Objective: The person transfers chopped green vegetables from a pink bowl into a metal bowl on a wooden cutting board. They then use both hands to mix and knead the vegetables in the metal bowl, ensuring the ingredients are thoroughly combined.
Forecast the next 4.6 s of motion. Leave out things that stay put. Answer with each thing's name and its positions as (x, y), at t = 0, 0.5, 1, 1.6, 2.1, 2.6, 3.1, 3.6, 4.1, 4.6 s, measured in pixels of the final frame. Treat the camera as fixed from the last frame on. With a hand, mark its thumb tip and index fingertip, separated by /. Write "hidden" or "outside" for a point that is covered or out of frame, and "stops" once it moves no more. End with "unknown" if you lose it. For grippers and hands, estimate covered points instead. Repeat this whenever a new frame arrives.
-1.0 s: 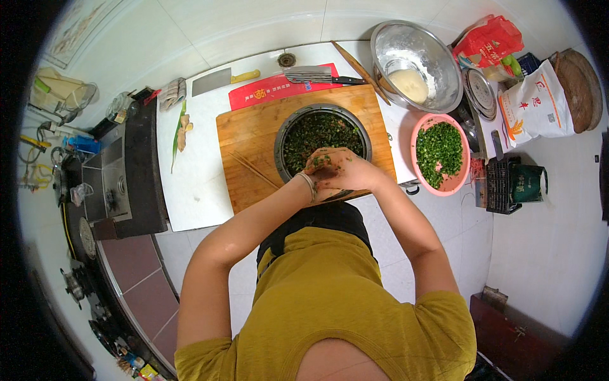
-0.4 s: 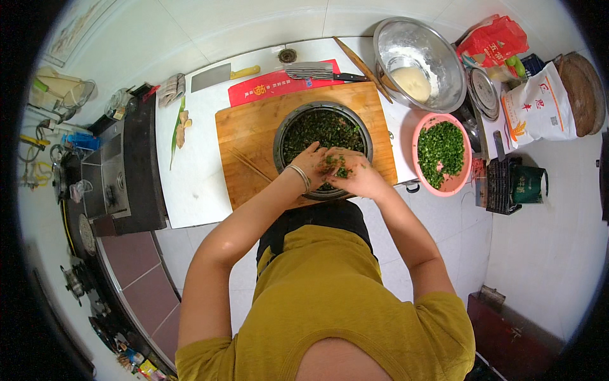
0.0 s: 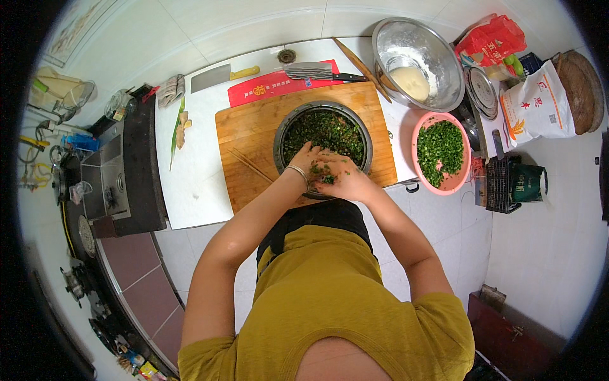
left hand: (322, 174)/(330, 160) (338, 160)/(348, 145) (315, 147)/(315, 140) (328, 152)/(326, 143) (332, 161)/(324, 134) (344, 168)/(338, 138) unknown
right hand: (320, 180)/(316, 168) (336, 172)/(328, 157) (360, 157)/(339, 142) (384, 131)/(339, 138) (379, 147)/(355, 142) (382, 145)/(356, 139) (392, 152)/(374, 146) (387, 160)/(367, 153) (386, 158)/(366, 153) (387, 162)/(381, 151)

